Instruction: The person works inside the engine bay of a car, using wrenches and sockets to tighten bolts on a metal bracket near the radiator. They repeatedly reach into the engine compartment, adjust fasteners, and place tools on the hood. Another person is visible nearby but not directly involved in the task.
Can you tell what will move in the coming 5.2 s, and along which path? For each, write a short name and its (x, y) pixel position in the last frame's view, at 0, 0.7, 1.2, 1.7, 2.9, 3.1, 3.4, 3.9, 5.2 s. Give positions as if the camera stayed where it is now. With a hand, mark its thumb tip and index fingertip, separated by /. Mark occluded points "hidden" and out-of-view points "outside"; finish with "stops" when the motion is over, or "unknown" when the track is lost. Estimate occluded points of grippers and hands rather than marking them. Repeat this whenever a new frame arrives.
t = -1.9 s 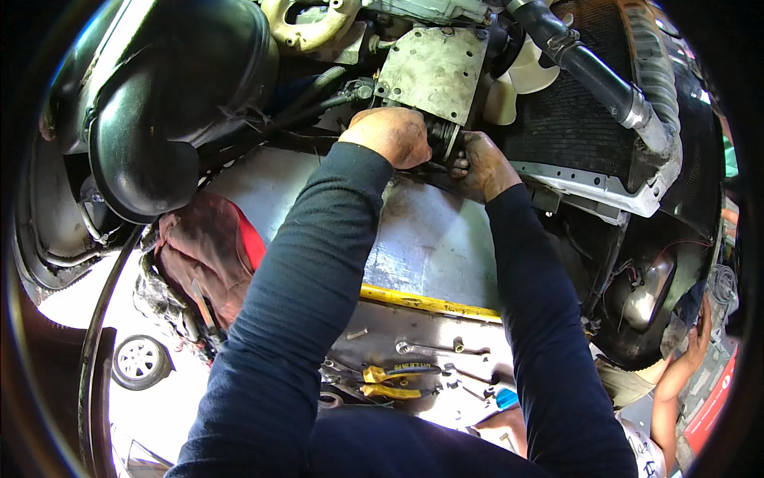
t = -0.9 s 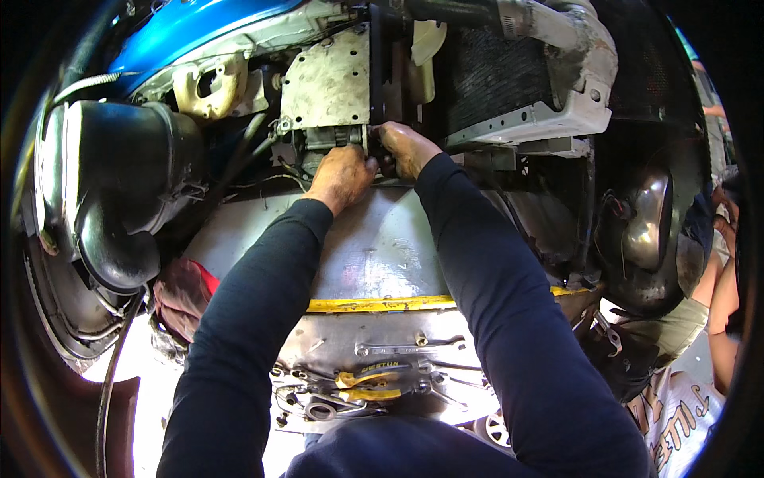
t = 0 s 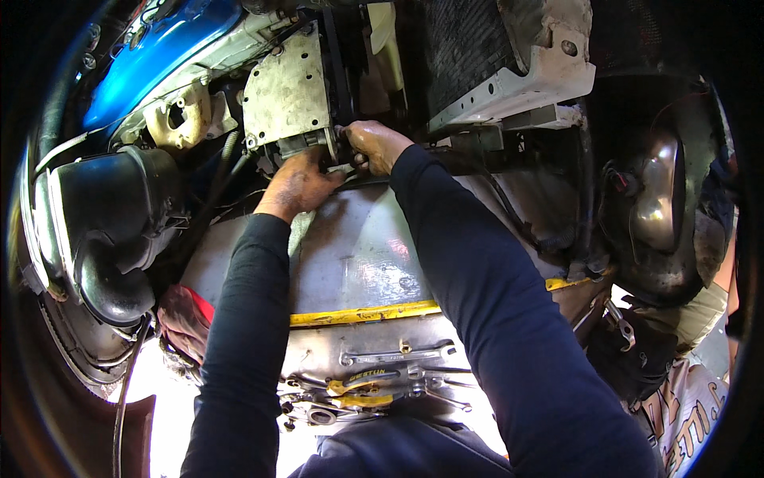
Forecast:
short bolt with washer: (340, 128) (348, 116) hidden hidden hidden hidden (374, 121) (356, 115) hidden
left hand: (335, 170)/(318, 155) (271, 137)/(260, 129) (271, 148)/(261, 131) (273, 150)/(258, 131) (278, 155)/(258, 136) (281, 157)/(260, 136) (285, 164)/(267, 137) (324, 127)/(319, 121) (304, 133)/(311, 121)
right hand: (347, 156)/(349, 151) (356, 126)/(356, 117) (352, 155)/(344, 143) (336, 142)/(339, 145) (345, 130)/(346, 135) (343, 133)/(349, 141) (363, 126)/(361, 126) (350, 119)/(341, 114) (356, 112)/(356, 115)

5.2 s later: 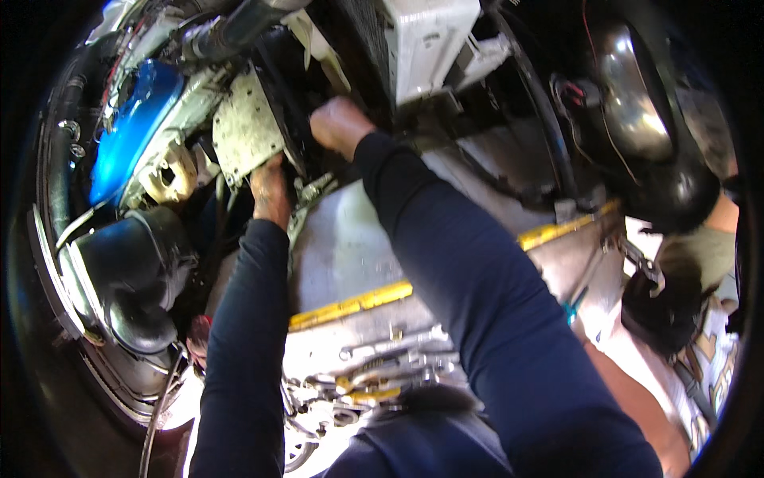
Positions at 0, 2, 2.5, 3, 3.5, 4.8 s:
brass nut: (394, 334) (394, 334) (394, 334) (394, 334) (394, 334) (342, 357)
left hand: (282, 158)/(286, 145) (299, 123)/(296, 118) (306, 120)/(301, 107) (296, 120)/(295, 110) (283, 120)/(282, 110) (303, 141)/(302, 130)
right hand: (317, 125)/(321, 127) (451, 351)/(452, 334) (452, 341)/(454, 323) (480, 355)/(484, 332) (468, 343)/(473, 327) (359, 354)/(356, 339)

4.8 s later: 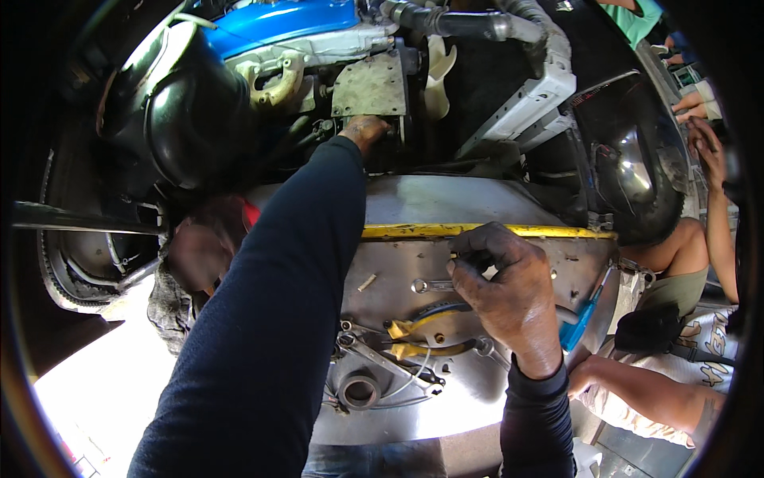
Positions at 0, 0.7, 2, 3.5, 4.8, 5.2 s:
brass nut: (454, 256) hidden (474, 398) (438, 414) (472, 242) (432, 257)
short bolt with washer: hidden (463, 380) (488, 384) (446, 399) (510, 331) (511, 327)
left hand: (385, 136)/(386, 129) (456, 383)/(446, 371) (453, 398)/(453, 367) (430, 410)/(424, 407) (474, 255)/(460, 239) (432, 264)/(439, 248)
right hand: (460, 267)/(462, 249) (465, 383)/(487, 357) (483, 401)/(489, 377) (447, 411)/(442, 397) (515, 335)/(509, 315) (512, 327)/(507, 311)

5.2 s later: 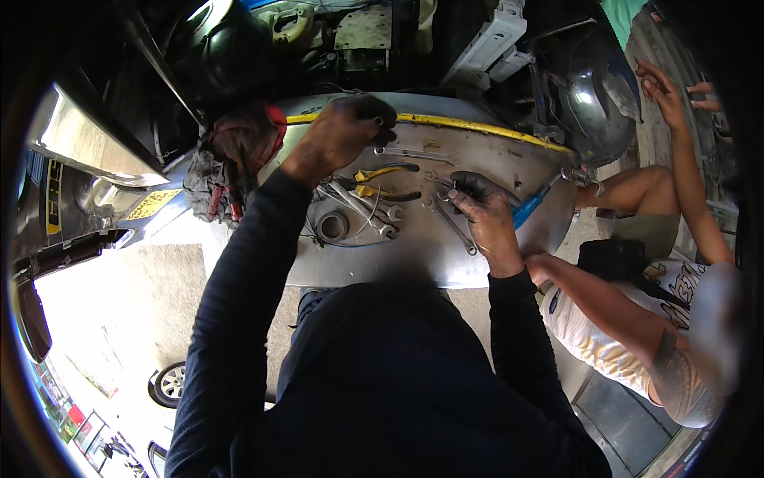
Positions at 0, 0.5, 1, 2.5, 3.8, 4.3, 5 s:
long dark bolt: (288, 184) (288, 184) (288, 184) (288, 184) (303, 226) (323, 220) (322, 236)
brass nut: (378, 121) (367, 170) (356, 228) hidden hidden hidden hidden
short bolt with washer: (452, 194) (405, 195) (393, 215) (385, 236) hidden hidden hidden
left hand: (381, 128)/(390, 123) (339, 249)/(345, 249) (357, 230)/(358, 220) (337, 252)/(338, 248) (286, 238)/(287, 230) (291, 239)/(296, 236) (272, 229)/(286, 244)
right hand: (452, 191)/(452, 183) (408, 194)/(406, 189) (398, 215)/(399, 207) (390, 234)/(390, 232) (317, 216)/(316, 195) (346, 195)/(362, 196) (355, 219)/(369, 235)

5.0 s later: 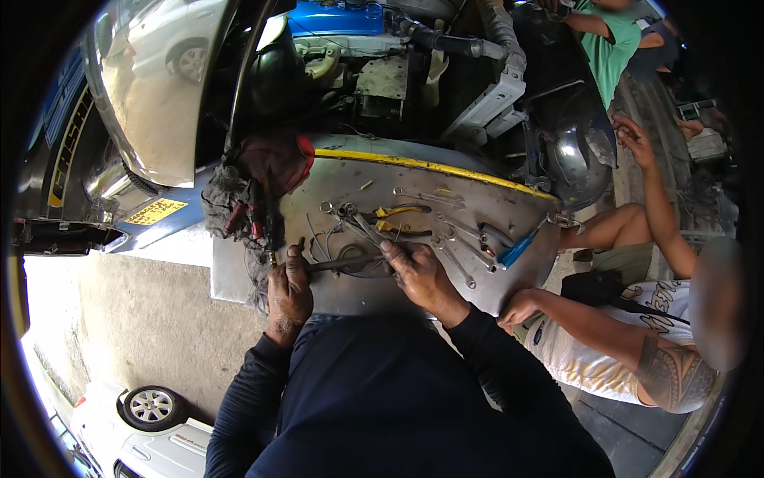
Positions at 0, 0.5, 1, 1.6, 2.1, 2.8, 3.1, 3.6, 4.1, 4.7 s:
long dark bolt: (344, 263) (343, 259) (333, 279) (281, 170) (288, 184) (321, 200) stops
short bolt with washer: hidden hidden hidden (395, 238) (364, 255) (379, 263) (385, 257) (388, 263) (417, 251) (428, 250)
left hand: (294, 252)/(302, 269) (296, 246)/(302, 265) (285, 272)/(298, 299) (261, 175)/(254, 183) (272, 210)/(267, 192) (344, 262)/(348, 253) (346, 254)/(345, 243) (332, 239)/(331, 220) (356, 267)/(357, 259) (355, 262)/(353, 259)
right hand: (381, 248)/(388, 265) (383, 250)/(386, 256) (371, 269)/(374, 263) (395, 237)/(386, 230) (369, 253)/(366, 253) (388, 262)/(382, 264) (390, 257)/(393, 257) (392, 265)/(395, 264) (418, 254)/(406, 242) (424, 253)/(425, 245)

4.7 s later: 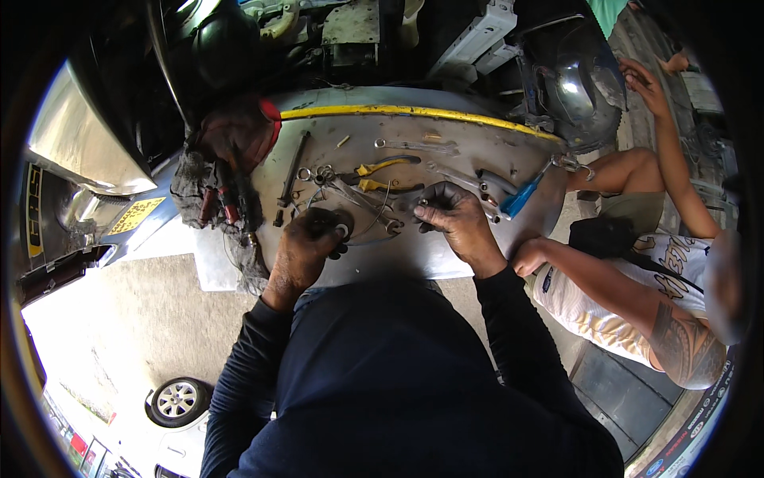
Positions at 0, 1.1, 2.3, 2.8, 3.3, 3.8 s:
yellow-handled pliers: (380, 176) (380, 176) (380, 176) (380, 176) (364, 186) (442, 196)
short bolt with washer: (421, 206) (393, 226) (458, 211) hidden hidden hidden
left hand: (341, 230)/(340, 225) (348, 237)/(346, 226) (340, 245)/(337, 236) (332, 254)/(330, 245) (289, 296)/(286, 289) (279, 281)/(278, 275)
right hand: (417, 210)/(418, 200) (398, 226)/(402, 212) (461, 213)/(457, 202) (417, 176)/(420, 162) (370, 204)/(369, 174) (435, 208)/(446, 180)

